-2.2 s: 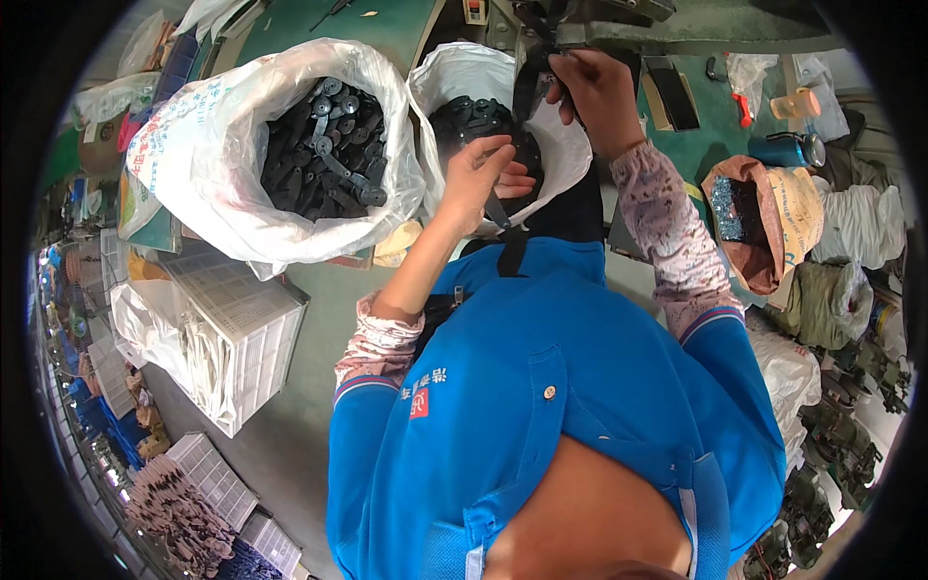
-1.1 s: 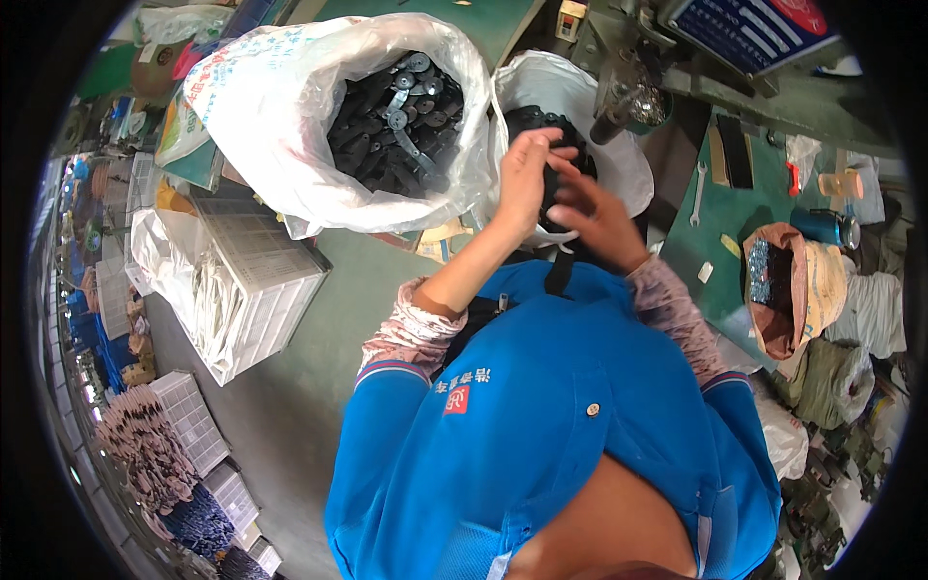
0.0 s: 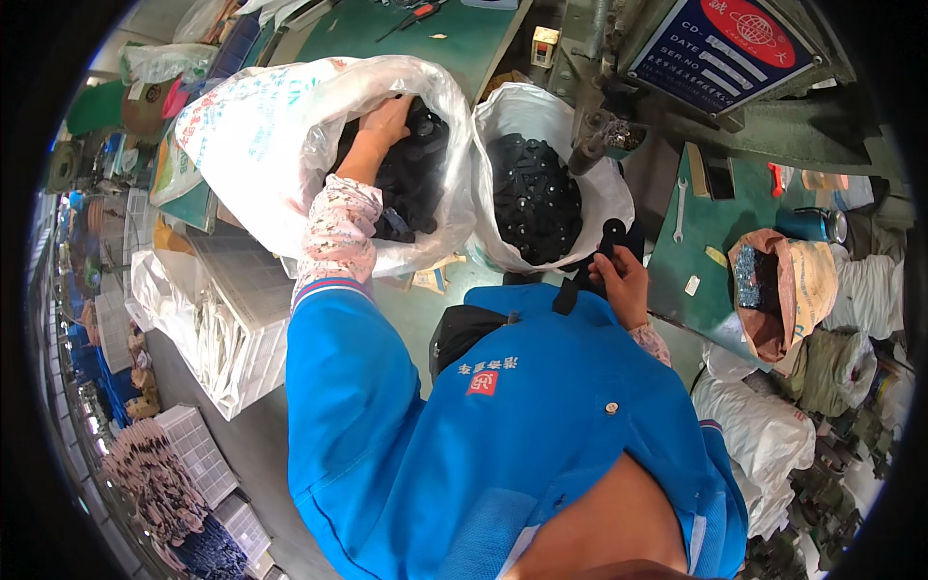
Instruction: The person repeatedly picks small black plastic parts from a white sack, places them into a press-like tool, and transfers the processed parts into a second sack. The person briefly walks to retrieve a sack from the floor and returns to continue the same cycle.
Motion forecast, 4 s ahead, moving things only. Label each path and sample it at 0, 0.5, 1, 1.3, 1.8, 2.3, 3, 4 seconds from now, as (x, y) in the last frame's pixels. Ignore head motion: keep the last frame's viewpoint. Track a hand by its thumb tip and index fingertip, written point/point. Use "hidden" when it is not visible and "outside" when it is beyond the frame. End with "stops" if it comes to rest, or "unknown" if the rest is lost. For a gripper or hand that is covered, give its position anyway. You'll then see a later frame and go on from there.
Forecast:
black plastic part with round end: (612, 236) (591, 227) hidden hidden hidden hidden hidden (611, 191)
bunch of black plastic parts: hidden (350, 122) (505, 152) (513, 154) (510, 158) (527, 169) (532, 193) (544, 186)
curved black plastic strip: hidden hidden hidden (572, 192) (577, 125) (565, 132) hidden hidden
curved black plastic strip: hidden hidden hidden hidden hidden hidden (598, 172) (564, 118)
left hand: (405, 131)/(411, 96) (364, 143)/(355, 127) (533, 181)/(531, 167) (543, 172)/(545, 163) (527, 174)/(521, 162) (539, 187)/(538, 183) (551, 199)/(552, 202) (552, 201)/(572, 208)
right hand: (600, 257)/(599, 253) (577, 241)/(577, 230) (571, 189)/(559, 171) (600, 188)/(595, 171) (614, 127)/(604, 132) (573, 219)/(563, 210) (620, 178)/(616, 162) (621, 184)/(607, 173)

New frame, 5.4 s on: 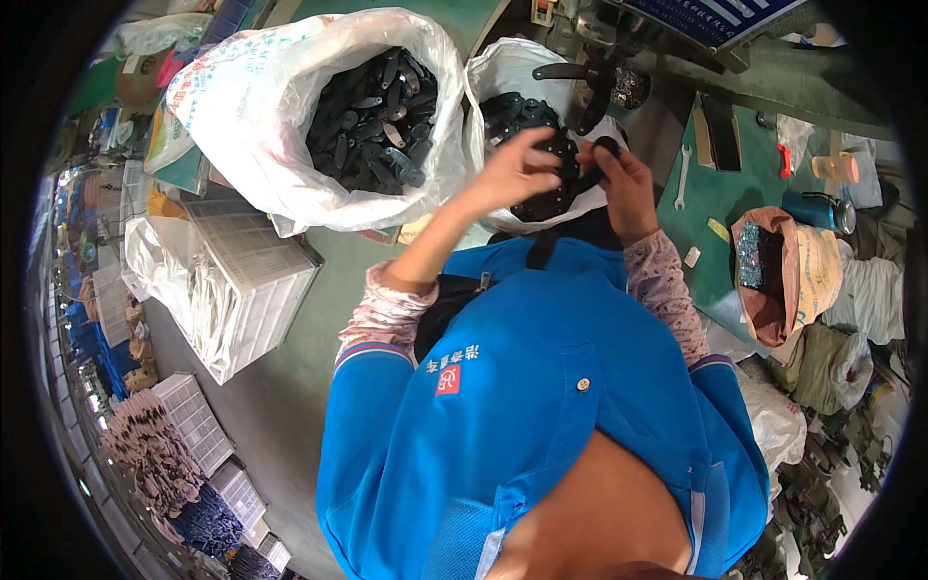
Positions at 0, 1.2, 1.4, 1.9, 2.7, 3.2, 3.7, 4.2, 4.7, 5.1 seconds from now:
black plastic part with round end: (603, 154) (600, 170) (603, 180) (598, 182) (567, 173) hidden hidden hidden (605, 199) (603, 168)
bunch of black plastic parts: hidden hidden (380, 124) (333, 116) (405, 120) (518, 140) (521, 119) (526, 122) (527, 150) (527, 165)
curved black plastic strip: hidden hidden hidden hidden hidden (579, 161) (584, 78) (574, 67) (574, 67) hidden
left hand: (545, 179)/(538, 124) (409, 167)/(415, 141) (384, 136)/(373, 117) (338, 104)/(316, 99) (386, 111)/(387, 109) (518, 122)/(536, 114) (532, 133)/(510, 82) (531, 127)/(522, 95) (518, 131)/(524, 121) (522, 139)/(542, 130)
right hand: (602, 151)/(589, 149) (595, 165)/(586, 166) (596, 180)/(588, 182) (592, 184)/(587, 179) (568, 178)/(557, 162) (598, 170)/(591, 140) (612, 79)/(601, 67) (579, 185)/(578, 149) (582, 198)/(583, 182) (587, 164)/(584, 129)

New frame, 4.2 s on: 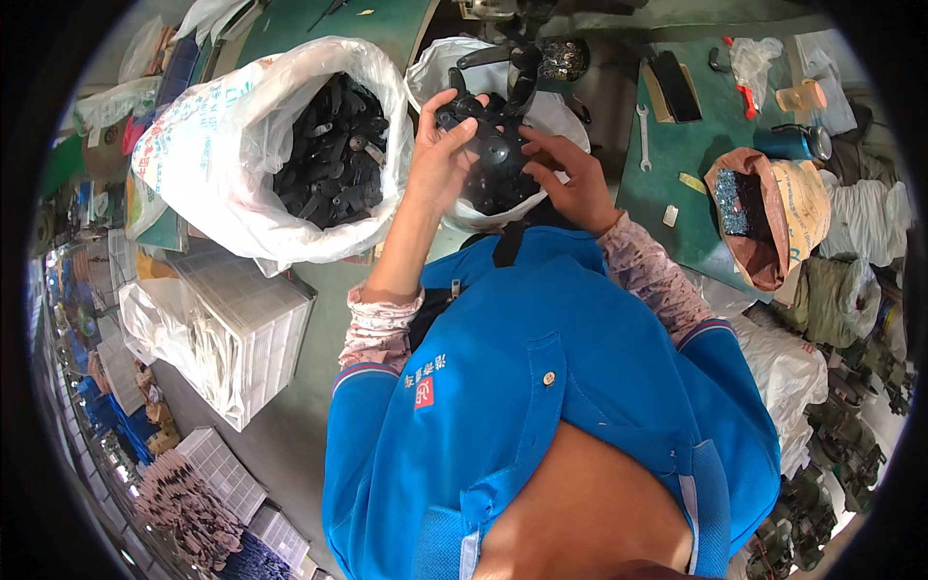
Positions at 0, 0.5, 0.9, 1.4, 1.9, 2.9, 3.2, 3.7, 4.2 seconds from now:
black plastic part with round end: hidden (557, 176) (550, 146) hidden hidden hidden hidden hidden hidden
bunch of black plastic parts: (467, 119) (475, 146) (477, 161) (500, 140) hidden hidden hidden hidden hidden
curved black plastic strip: hidden hidden (498, 135) (501, 63) (489, 48) hidden hidden hidden hidden
curved black plastic strip: hidden hidden hidden hidden (546, 116) (506, 62) (502, 69) (492, 71) hidden
left hand: (472, 123)/(458, 94) (461, 130)/(467, 118) (466, 137)/(485, 123) (492, 142)/(502, 124) (505, 156)/(506, 124) (411, 171)/(420, 159) (393, 311)/(399, 305) (488, 268)/(498, 259) (536, 310)/(545, 280)
right hand: (533, 169)/(524, 134) (535, 181)/(530, 165) (534, 146)/(521, 113) (538, 60)/(532, 62) (562, 133)/(558, 117) (551, 63)/(543, 53) (542, 70)/(534, 53) (562, 84)/(559, 77) (574, 275)/(565, 268)

